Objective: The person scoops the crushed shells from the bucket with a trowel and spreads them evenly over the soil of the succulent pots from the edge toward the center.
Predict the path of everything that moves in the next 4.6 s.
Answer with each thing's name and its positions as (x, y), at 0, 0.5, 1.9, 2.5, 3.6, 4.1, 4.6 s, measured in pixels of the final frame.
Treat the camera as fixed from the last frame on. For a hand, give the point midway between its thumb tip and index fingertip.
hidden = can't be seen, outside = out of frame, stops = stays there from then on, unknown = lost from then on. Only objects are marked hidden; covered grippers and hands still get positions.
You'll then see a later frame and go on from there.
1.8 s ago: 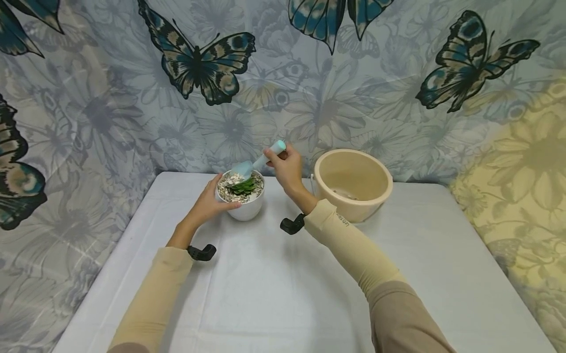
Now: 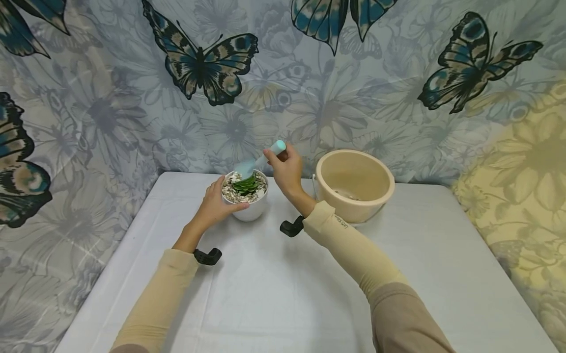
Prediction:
light blue trowel: (259, 162) (261, 162) (267, 162) (280, 162) (296, 155) (313, 152) (327, 155)
right hand: (275, 149) (279, 147) (289, 145) (304, 145) (322, 136) (341, 132) (357, 136)

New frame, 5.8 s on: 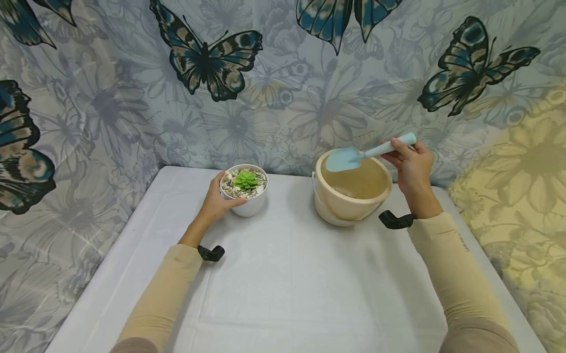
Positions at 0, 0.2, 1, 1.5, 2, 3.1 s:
light blue trowel: (369, 154) (369, 155) (356, 167) (349, 170) (345, 173) (352, 180)
right hand: (402, 137) (401, 138) (377, 150) (366, 156) (360, 159) (378, 165)

